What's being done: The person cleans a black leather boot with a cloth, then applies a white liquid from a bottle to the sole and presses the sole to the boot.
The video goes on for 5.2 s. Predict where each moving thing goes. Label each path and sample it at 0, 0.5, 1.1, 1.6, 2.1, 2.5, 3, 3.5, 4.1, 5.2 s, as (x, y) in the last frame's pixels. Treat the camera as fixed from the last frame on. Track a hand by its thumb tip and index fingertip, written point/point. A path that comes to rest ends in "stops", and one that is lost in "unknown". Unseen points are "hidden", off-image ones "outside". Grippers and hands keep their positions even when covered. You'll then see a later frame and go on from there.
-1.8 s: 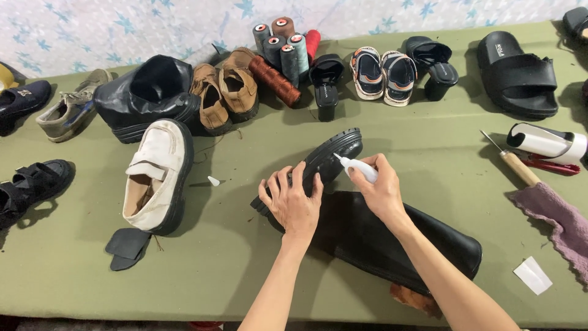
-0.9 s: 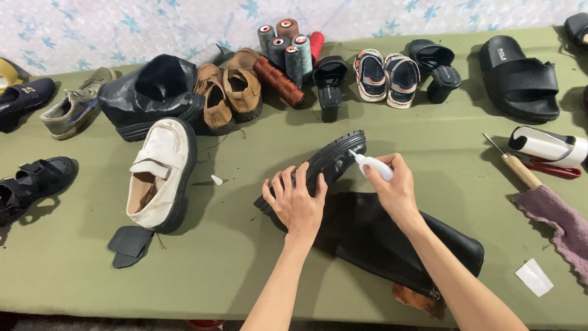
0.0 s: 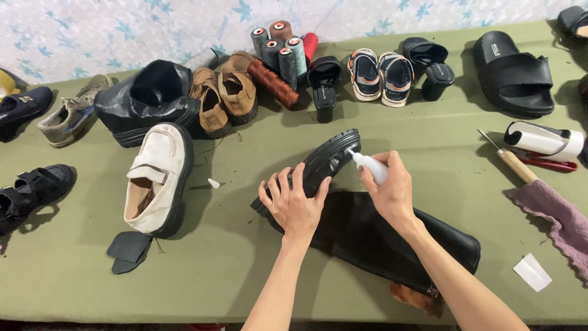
small white glue bottle: (371, 166) (372, 165) (474, 155) stops
left hand: (327, 178)/(301, 166) (326, 177)/(301, 167) (328, 177)/(302, 167) (327, 175)/(302, 168) (328, 179)/(303, 167) (328, 186)/(303, 168) (341, 173)/(331, 151) (341, 168)/(330, 147) (339, 164)/(330, 145) (338, 163)/(330, 146)
right hand: (362, 171)/(373, 163) (360, 167)/(370, 159) (472, 157)/(488, 147) (481, 171)/(516, 150) (354, 169)/(342, 128) (352, 172)/(349, 142) (356, 171)/(349, 147) (347, 168)/(353, 138) (346, 163)/(351, 140) (348, 162)/(352, 142)

